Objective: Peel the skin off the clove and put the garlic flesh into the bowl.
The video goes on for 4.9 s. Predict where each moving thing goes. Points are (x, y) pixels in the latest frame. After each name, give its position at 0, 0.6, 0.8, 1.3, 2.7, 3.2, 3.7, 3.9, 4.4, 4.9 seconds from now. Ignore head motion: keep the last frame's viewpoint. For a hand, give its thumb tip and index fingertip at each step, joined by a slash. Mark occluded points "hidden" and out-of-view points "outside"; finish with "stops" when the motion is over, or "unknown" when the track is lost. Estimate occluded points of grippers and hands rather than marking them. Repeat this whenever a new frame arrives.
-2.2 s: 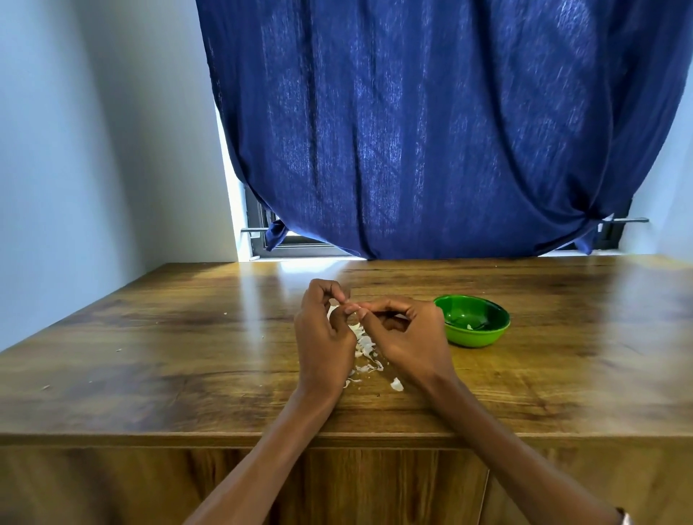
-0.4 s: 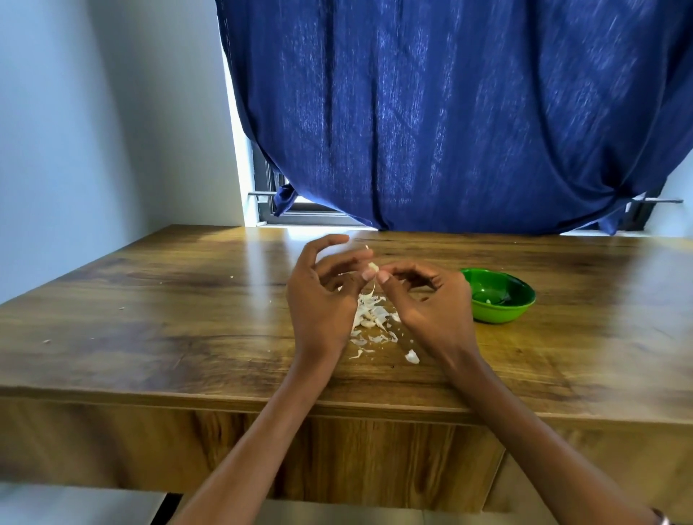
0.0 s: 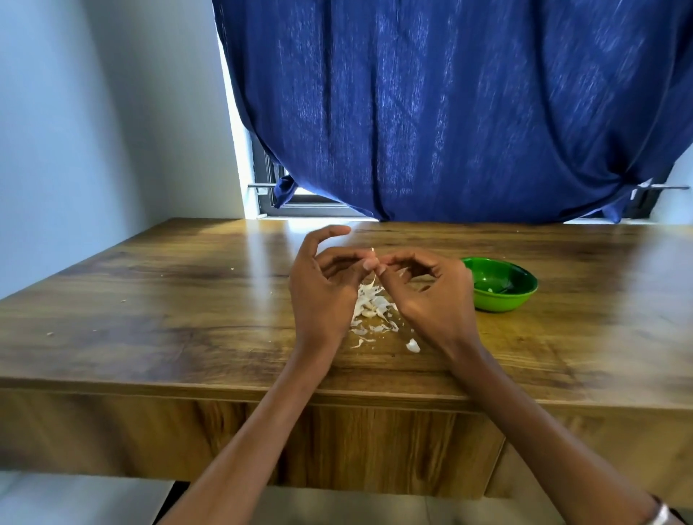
left hand: (372, 261)/(348, 231) (368, 262)/(345, 240) (370, 265)/(348, 245) (370, 268)/(358, 248) (367, 268)/(356, 247) (370, 271)/(356, 248) (369, 266)/(353, 248) (372, 266)/(354, 250) (377, 271)/(366, 254) (371, 271)/(366, 257)
right hand: (377, 264)/(377, 258) (373, 264)/(377, 259) (370, 268)/(374, 258) (379, 266)/(377, 267) (379, 270)/(375, 271) (381, 266)/(376, 271) (389, 263)/(379, 266) (394, 262)/(377, 265) (385, 269)/(383, 267) (387, 270)/(384, 269)

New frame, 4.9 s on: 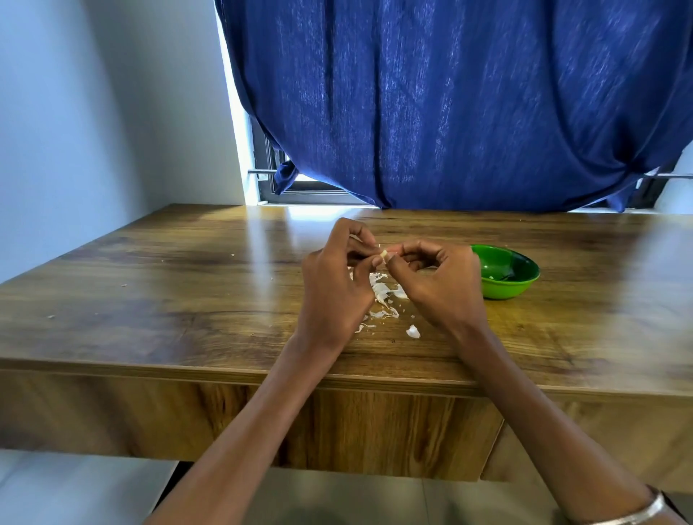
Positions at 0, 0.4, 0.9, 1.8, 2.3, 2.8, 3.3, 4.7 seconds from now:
slender garlic clove: (383, 255) (381, 247) (377, 248) (376, 247) (364, 246) (364, 248) (364, 249) (406, 236)
right hand: (389, 255)/(385, 254) (388, 251)/(384, 243) (381, 253)/(382, 244) (386, 255)/(383, 254) (395, 254)/(384, 248) (405, 268)/(388, 248) (394, 272)/(393, 235) (416, 241)/(410, 237)

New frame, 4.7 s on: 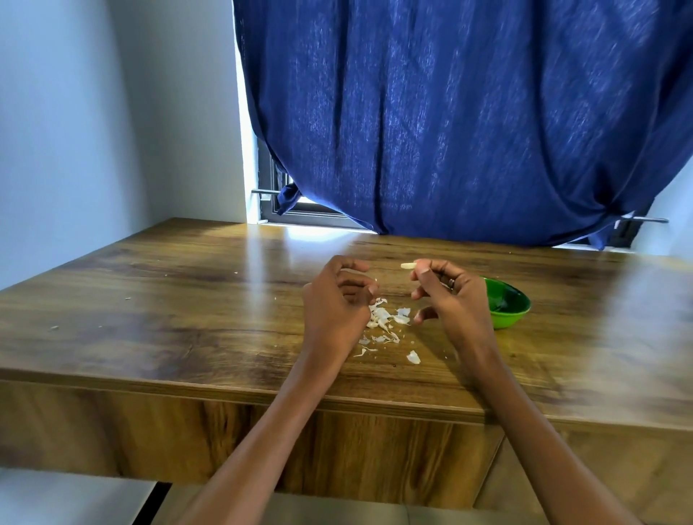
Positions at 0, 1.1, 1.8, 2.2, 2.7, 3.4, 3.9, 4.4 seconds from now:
garlic clove with wispy tip: hidden hidden hidden hidden (344, 288) (370, 284) (384, 278) (384, 273)
left hand: (371, 287)/(365, 271) (332, 262)/(344, 278) (312, 302)/(316, 279) (312, 298)/(311, 279) (312, 295)/(311, 279) (364, 293)/(353, 272) (365, 282)/(362, 250) (384, 278)/(372, 257)
right hand: (419, 270)/(413, 266) (483, 293)/(486, 289) (373, 288)/(364, 286) (336, 299)/(329, 296) (336, 299)/(329, 290) (370, 289)/(369, 283) (392, 274)/(378, 270) (394, 272)/(386, 266)

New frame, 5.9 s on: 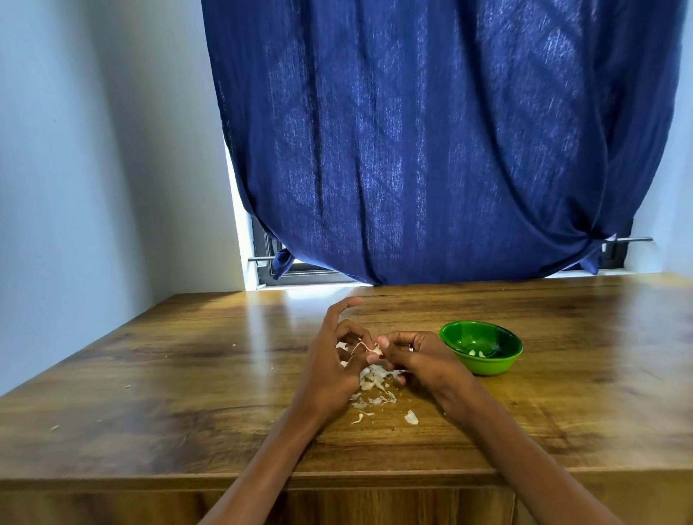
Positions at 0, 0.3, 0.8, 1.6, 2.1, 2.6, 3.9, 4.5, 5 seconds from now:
garlic clove with wispy tip: (376, 350) (374, 349) (376, 345) (376, 332) (384, 330) (384, 326) (361, 342) stops
left hand: (376, 351)/(362, 297) (371, 349)/(364, 308) (374, 346)/(366, 321) (362, 338)/(356, 307) (366, 336)/(350, 303) (374, 334)/(355, 311) (364, 341)/(361, 315) (366, 344)/(362, 325) (359, 339)/(367, 328)
right hand: (374, 340)/(371, 347) (370, 344)/(366, 349) (374, 341)/(367, 347) (379, 328)/(378, 330) (384, 330)/(380, 324) (386, 329)/(380, 328) (364, 350)/(362, 344) (361, 349)/(368, 352) (359, 344)/(367, 351)

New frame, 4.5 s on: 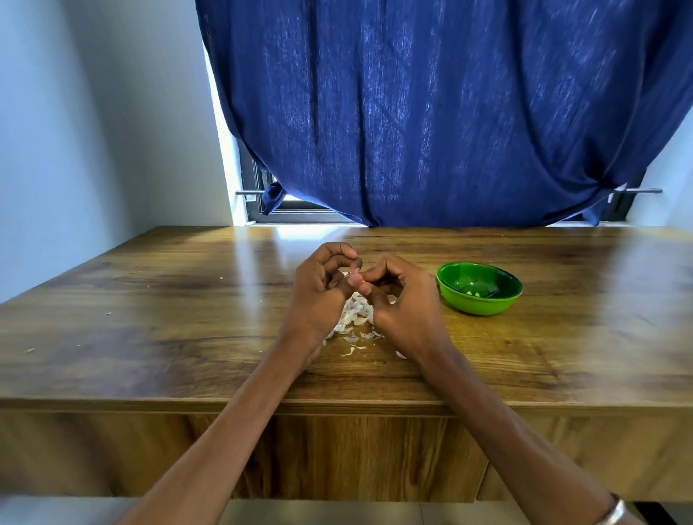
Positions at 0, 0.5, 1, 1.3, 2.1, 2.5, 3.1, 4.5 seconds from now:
garlic clove with wispy tip: (353, 276) (356, 275) (360, 272) (363, 269) (361, 270) (367, 270) (378, 263) (377, 266)
left hand: (361, 279)/(358, 258) (354, 274)/(363, 262) (349, 268)/(353, 246) (350, 269)/(352, 245) (357, 263)/(345, 242) (359, 269)/(354, 248) (364, 272)/(359, 255) (357, 276)/(364, 270)
right hand: (355, 284)/(363, 287) (354, 279)/(362, 287) (358, 277)/(360, 268) (360, 276)/(359, 266) (364, 274)/(361, 261) (372, 272)/(366, 266) (378, 264)/(371, 257) (372, 269)/(366, 262)

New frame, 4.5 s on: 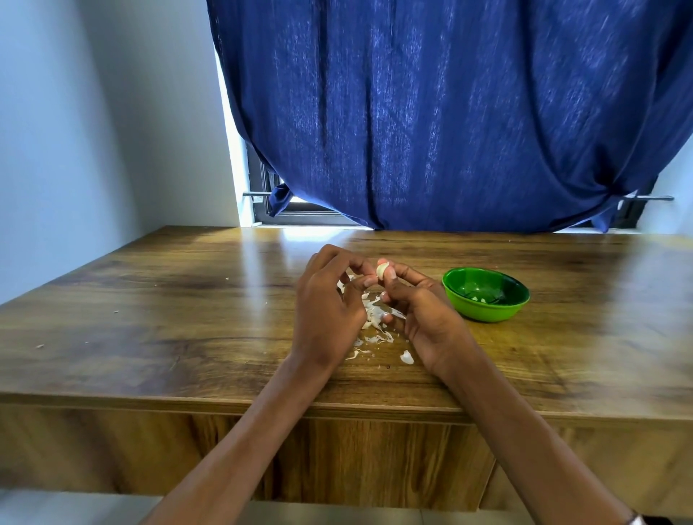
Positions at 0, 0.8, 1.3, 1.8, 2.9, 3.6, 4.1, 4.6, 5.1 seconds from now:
garlic clove with wispy tip: (382, 270) (387, 266) (392, 263) (392, 263) (374, 276) (365, 279) (367, 275) (368, 279) (368, 282)
left hand: (363, 280)/(369, 274) (369, 277)/(368, 275) (367, 278)/(369, 270) (359, 276)/(366, 269) (364, 279)/(362, 253) (351, 280)/(349, 259) (353, 278)/(353, 237) (352, 281)/(349, 239) (351, 287)/(354, 254)
right hand: (378, 273)/(371, 265) (387, 266)/(380, 262) (393, 265)/(388, 262) (393, 265)/(390, 262) (372, 289)/(373, 272) (367, 286)/(368, 274) (367, 282)/(369, 272) (365, 284)/(365, 279) (366, 286)/(368, 285)

